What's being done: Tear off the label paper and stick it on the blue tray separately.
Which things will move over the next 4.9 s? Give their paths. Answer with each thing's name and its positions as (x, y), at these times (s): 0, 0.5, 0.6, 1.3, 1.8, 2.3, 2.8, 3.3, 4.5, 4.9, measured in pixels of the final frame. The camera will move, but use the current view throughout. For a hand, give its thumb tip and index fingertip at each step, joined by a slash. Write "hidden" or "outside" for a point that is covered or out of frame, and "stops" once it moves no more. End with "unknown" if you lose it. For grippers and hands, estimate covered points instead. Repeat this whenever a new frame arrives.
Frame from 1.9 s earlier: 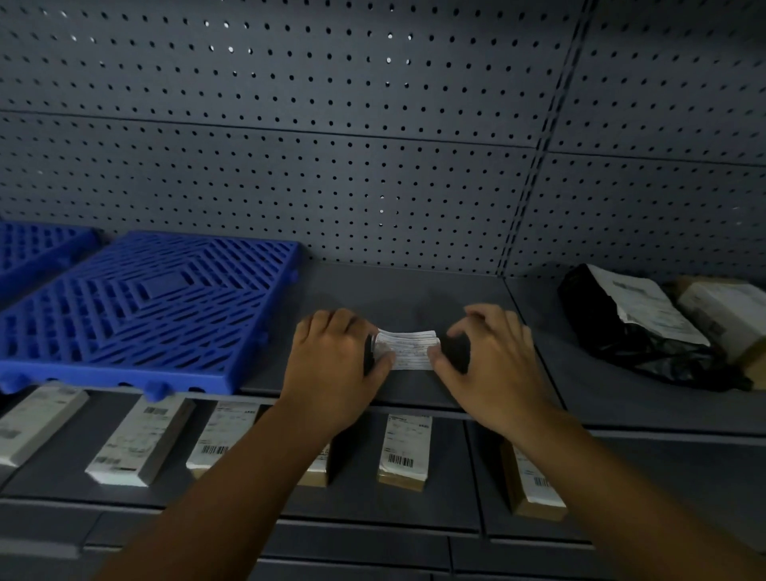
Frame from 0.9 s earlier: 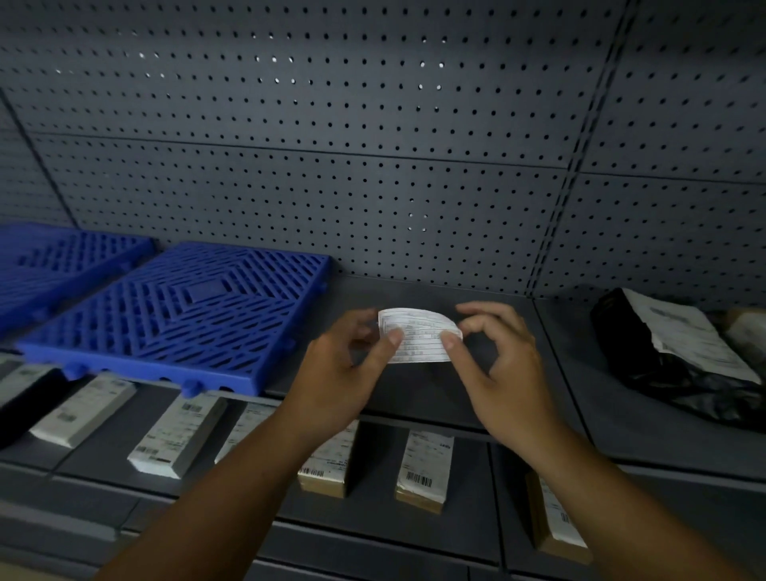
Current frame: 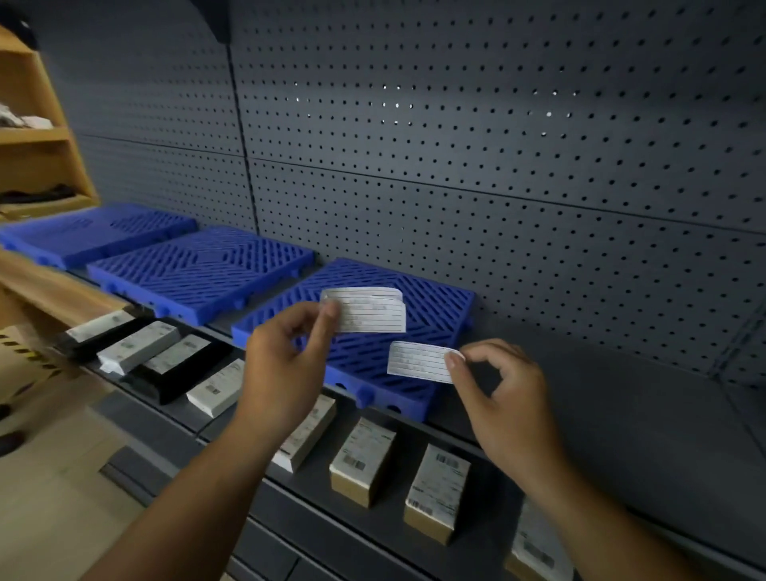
white paper label: (365, 310) (252, 273) (254, 275) (240, 272) (97, 241) outside (18, 210) outside outside outside
white paper label: (421, 362) (324, 340) (330, 343) (326, 349) stops
white paper label: hidden hidden hidden hidden hidden (162, 266) (152, 278) stops
left hand: (331, 306)/(344, 322) (259, 282)/(270, 297) (261, 284)/(273, 300) (247, 286)/(265, 298) (124, 256)/(151, 267) (34, 225)/(52, 235) (49, 226)/(69, 236) (22, 222)/(39, 231) (26, 229)/(27, 228) (19, 224)/(25, 223)
right hand: (453, 357)/(454, 366) (345, 333)/(347, 345) (350, 339)/(353, 348) (294, 302)/(298, 327) (181, 271)/(188, 295) (152, 267)/(153, 281) (136, 253)/(155, 248) (52, 219)/(53, 225) (30, 233)/(34, 229) (34, 225)/(43, 222)

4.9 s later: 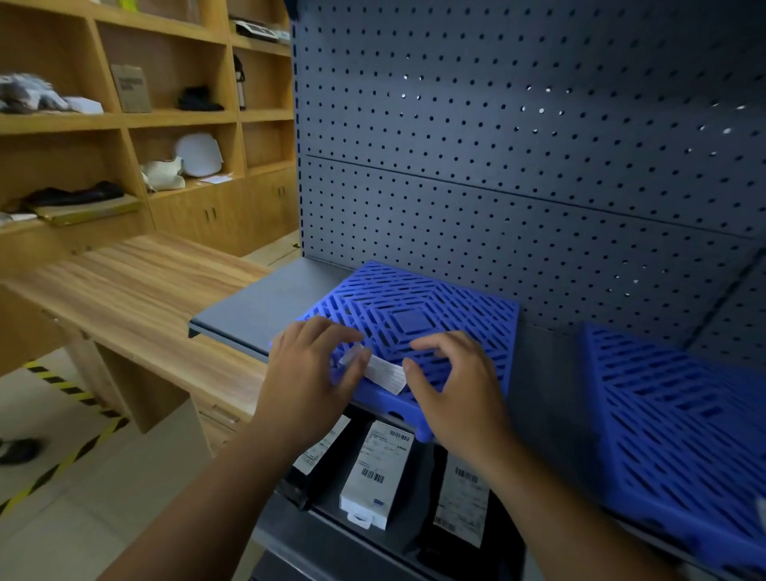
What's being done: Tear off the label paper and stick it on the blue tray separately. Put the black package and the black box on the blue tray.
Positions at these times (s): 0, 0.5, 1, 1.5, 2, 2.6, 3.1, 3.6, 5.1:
left hand: (367, 353)/(361, 345) (675, 383)/(643, 372) unknown
right hand: (410, 361)/(414, 351) (686, 402)/(685, 384) outside unknown

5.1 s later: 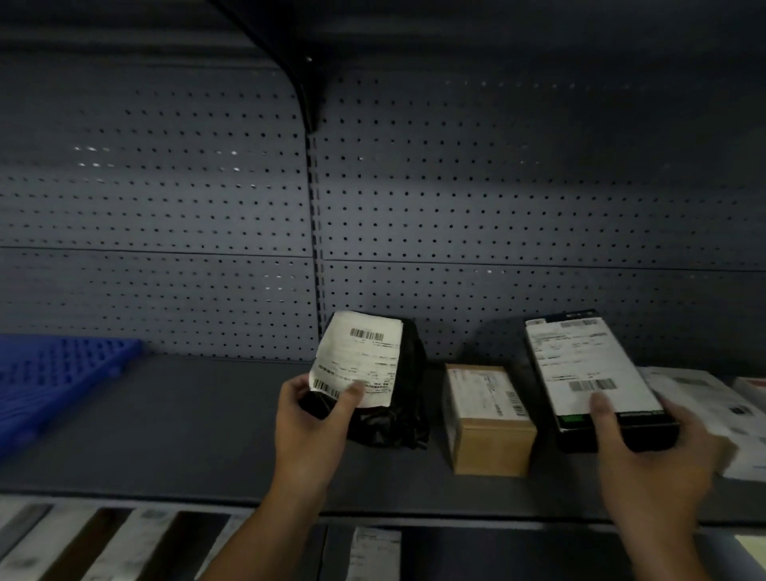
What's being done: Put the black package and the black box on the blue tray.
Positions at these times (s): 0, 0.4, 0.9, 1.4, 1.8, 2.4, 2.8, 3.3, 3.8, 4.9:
black plastic package: (369, 376) (222, 405) outside outside outside outside outside outside outside outside
black box with white label: (595, 380) (403, 372) (142, 411) outside outside outside outside outside outside outside
left hand: (360, 384)/(325, 377) (195, 420)/(157, 420) outside outside outside outside outside outside outside outside
right hand: (596, 394)/(649, 395) (428, 389)/(451, 386) (145, 419)/(209, 405) (18, 361)/(61, 356) (3, 329)/(26, 330) outside/(3, 346) outside outside outside outside

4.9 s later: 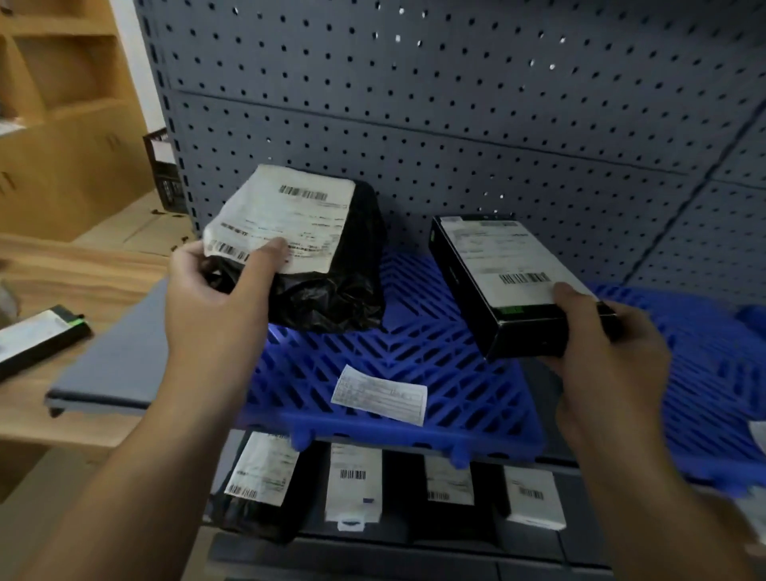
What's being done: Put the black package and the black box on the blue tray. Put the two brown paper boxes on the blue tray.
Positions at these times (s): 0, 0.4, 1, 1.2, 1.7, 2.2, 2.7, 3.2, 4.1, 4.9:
black plastic package: (299, 248) (309, 279) (338, 292) (338, 293) (303, 268) stops
black box with white label: (515, 283) (473, 283) (456, 315) (457, 315) (466, 304) stops
left hand: (269, 237)/(238, 236) (293, 271)/(257, 268) (336, 284)/(302, 273) (338, 282)/(295, 264) (496, 288)/(469, 232) outside outside outside outside outside
right hand: (559, 286)/(569, 298) (508, 287)/(524, 294) (487, 318)/(496, 330) (492, 319)/(501, 340) (639, 341)/(643, 319) outside outside outside outside outside

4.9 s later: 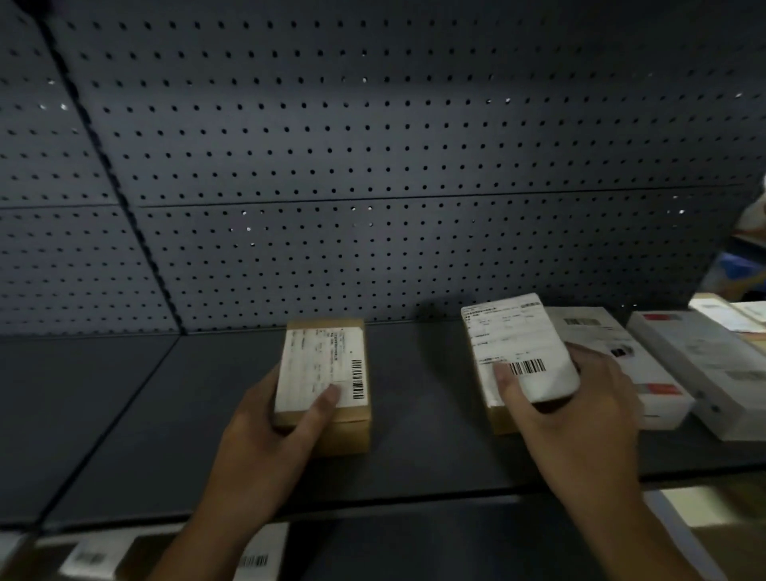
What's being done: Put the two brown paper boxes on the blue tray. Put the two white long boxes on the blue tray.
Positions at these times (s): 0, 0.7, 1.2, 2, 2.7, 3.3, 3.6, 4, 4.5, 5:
brown cardboard box: (324, 381) (251, 367) outside outside outside outside outside outside hidden hidden
brown cardboard box: (517, 359) (455, 333) (33, 371) outside outside outside outside outside outside hidden
left hand: (331, 391)/(312, 364) (239, 400)/(193, 348) outside outside outside outside outside outside outside (106, 502)/(211, 416)
right hand: (499, 371)/(550, 350) (436, 362)/(486, 333) outside/(51, 378) outside outside outside outside outside outside (260, 544)/(292, 514)

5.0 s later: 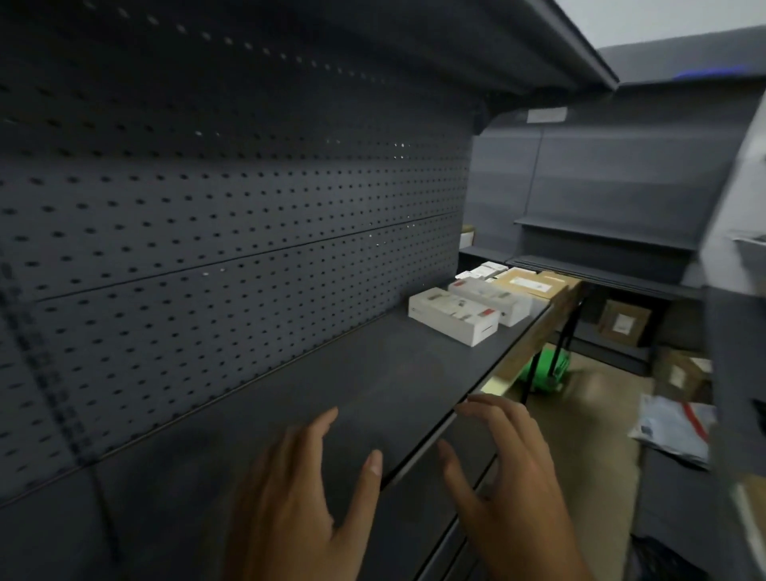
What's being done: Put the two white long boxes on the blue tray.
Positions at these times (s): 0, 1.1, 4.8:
left hand: (382, 467)/(350, 416) (491, 291)/(456, 284) unknown
right hand: (437, 457)/(451, 418) (496, 287)/(500, 270) unknown

